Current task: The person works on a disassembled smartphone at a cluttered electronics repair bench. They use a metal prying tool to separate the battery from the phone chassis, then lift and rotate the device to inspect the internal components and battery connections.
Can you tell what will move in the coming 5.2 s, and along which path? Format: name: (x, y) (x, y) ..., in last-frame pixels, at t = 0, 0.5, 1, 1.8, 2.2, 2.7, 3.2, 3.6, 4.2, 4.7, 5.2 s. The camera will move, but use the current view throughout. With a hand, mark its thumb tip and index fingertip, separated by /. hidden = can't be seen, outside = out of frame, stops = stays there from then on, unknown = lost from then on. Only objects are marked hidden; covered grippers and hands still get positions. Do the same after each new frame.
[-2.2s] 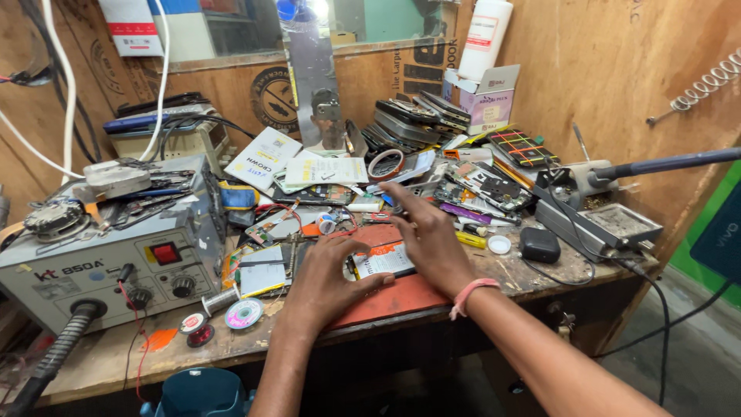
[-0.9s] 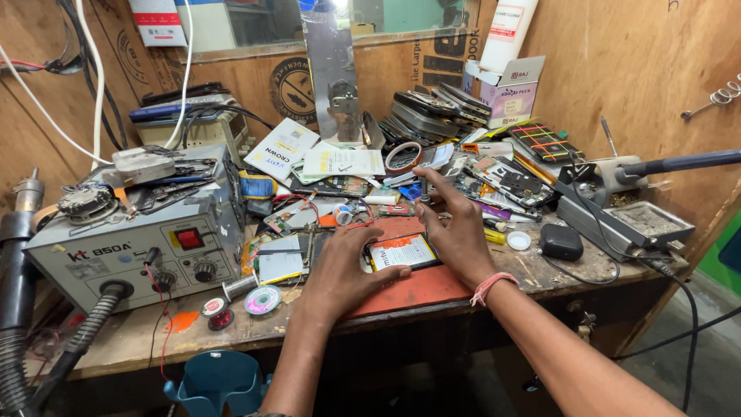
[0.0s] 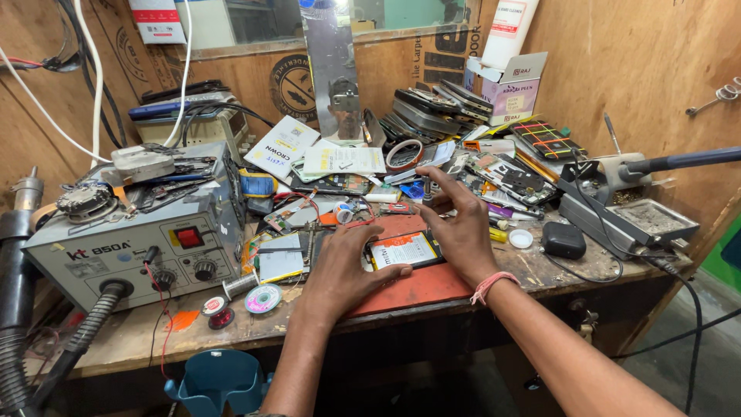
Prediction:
opened smartphone with orange and white battery: (399, 253) (400, 253) (399, 253) (392, 256) (392, 256) (392, 256) (392, 256) (391, 253) (390, 255) (384, 252) (397, 212)
slim metal screwdriver tool: (427, 195) (428, 200) (427, 195) (428, 196) (428, 196) (428, 194) (431, 194) (436, 191) (415, 221) hidden hidden
left hand: (407, 274)/(379, 229) (408, 274)/(380, 232) (408, 273)/(378, 231) (327, 206)/(350, 203) (334, 208)/(353, 207) (349, 215)/(356, 213) (382, 239)/(363, 215) (384, 273)/(371, 223) (384, 286)/(372, 231) (377, 278)/(365, 205) (369, 223)/(324, 197)
right hand: (414, 209)/(420, 167) (427, 211)/(420, 164) (427, 213)/(420, 165) (420, 213)/(421, 166) (413, 213)/(420, 168) (418, 208)/(423, 169) (423, 202)/(429, 163) (430, 200)/(443, 163) (421, 220)/(412, 206) (397, 248)/(399, 224) (410, 213)/(424, 204)

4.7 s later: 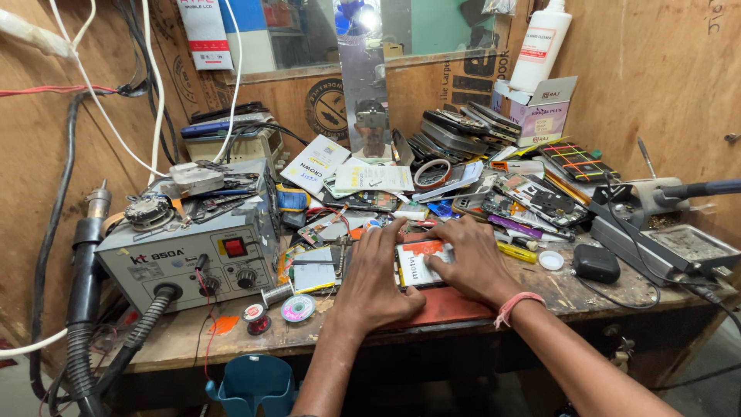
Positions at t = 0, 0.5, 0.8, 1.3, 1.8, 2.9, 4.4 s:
opened smartphone with orange and white battery: (417, 264) (429, 226) (428, 223) (436, 225) stops
left hand: (409, 289)/(399, 218) (401, 236)/(358, 209) (414, 223)/(379, 197) (424, 219)/(426, 193) (434, 221)/(432, 201) (439, 218)/(439, 194) (438, 222)/(448, 197)
right hand: (429, 260)/(430, 237) (442, 227)/(457, 219) (441, 232)/(453, 219) (442, 252)/(437, 225) stops

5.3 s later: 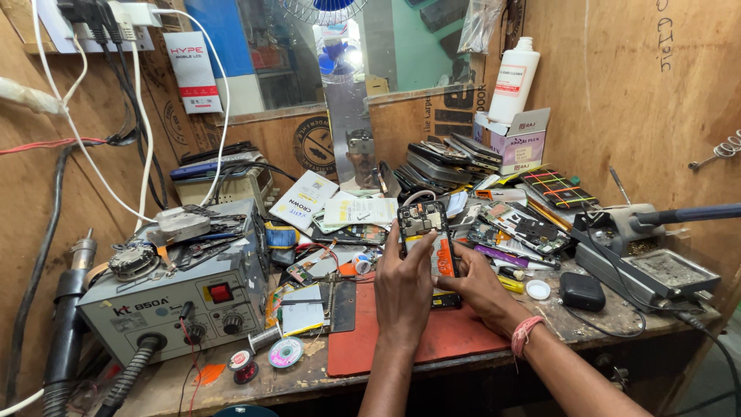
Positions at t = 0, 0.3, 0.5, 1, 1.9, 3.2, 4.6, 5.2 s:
left hand: (428, 249)/(433, 230) (426, 250)/(430, 229) (424, 250)/(427, 226) (427, 250)/(428, 227) (429, 249)/(416, 227) (429, 249)/(420, 226) stops

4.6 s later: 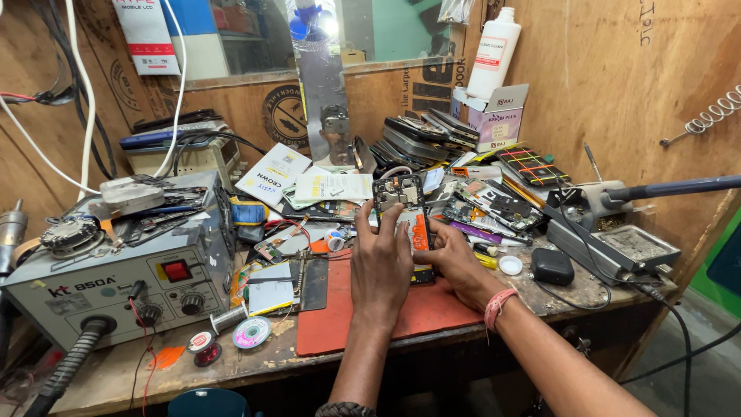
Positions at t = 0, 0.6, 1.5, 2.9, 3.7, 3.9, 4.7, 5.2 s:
left hand: (403, 226)/(395, 203) (400, 225)/(391, 202) (390, 216)/(384, 210) (399, 226)/(398, 232) (397, 226)/(394, 234) (395, 224)/(393, 227) (385, 238)/(380, 215) (391, 243)/(379, 202)
right hand: (408, 257)/(400, 225) (403, 254)/(396, 227) (399, 258)/(394, 229) (411, 225)/(415, 233) (410, 227)/(419, 241) (410, 248)/(407, 235) (406, 254)/(402, 226) (405, 257)/(400, 226)

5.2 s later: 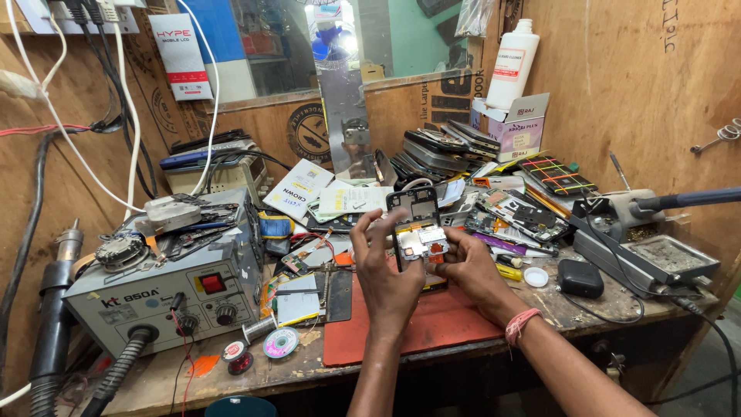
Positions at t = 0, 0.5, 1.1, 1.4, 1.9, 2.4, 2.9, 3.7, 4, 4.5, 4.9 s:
opened smartphone with orange and white battery: (418, 237) (417, 253) (413, 257) (412, 257) (413, 255) (414, 256) (414, 256) (415, 257) (413, 259) (397, 251) (397, 251)
left hand: (414, 254)/(402, 214) (398, 226)/(383, 220) (380, 228)/(372, 222) (374, 231)/(369, 226) (373, 237)/(369, 215) (398, 241)/(373, 224) (383, 246)/(366, 229) (369, 232)/(371, 223) (371, 235)/(372, 228) (356, 238)/(352, 232) (350, 239)/(348, 233)
right hand: (428, 268)/(422, 236) (441, 269)/(425, 229) (439, 273)/(419, 233) (434, 272)/(420, 236) (436, 268)/(424, 235) (436, 269)/(424, 236) (437, 268)/(424, 236) (436, 265)/(422, 232) (433, 266)/(422, 235) (427, 261)/(425, 238) (431, 252)/(423, 243)

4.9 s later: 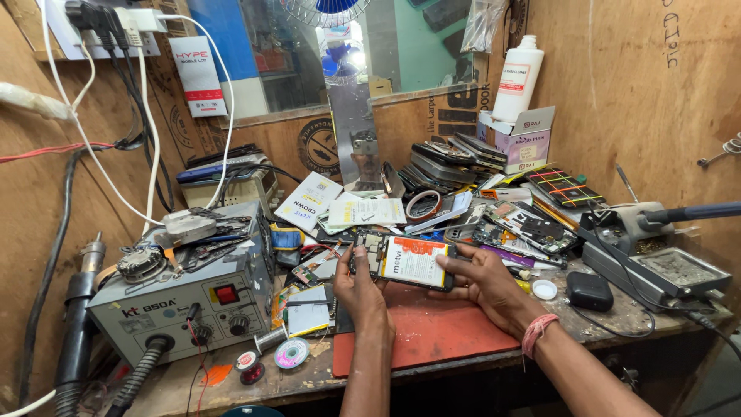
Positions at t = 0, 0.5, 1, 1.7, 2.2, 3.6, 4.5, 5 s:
opened smartphone with orange and white battery: (405, 261) (411, 257) (411, 259) (412, 259) (409, 263) (416, 257) (428, 250) (440, 249)
left hand: (359, 248)/(358, 243) (386, 252)/(366, 243) (385, 255)/(369, 244) (387, 257)/(378, 245) (385, 250)/(375, 246) (391, 255)/(387, 246) (397, 254)/(399, 253) (414, 260)/(413, 253)
right hand: (440, 262)/(431, 253) (445, 259)/(439, 248) (437, 270)/(435, 248) (437, 269)/(438, 249) (435, 274)/(434, 250) (443, 265)/(442, 245) (456, 255)/(468, 227) (458, 245)/(452, 244)

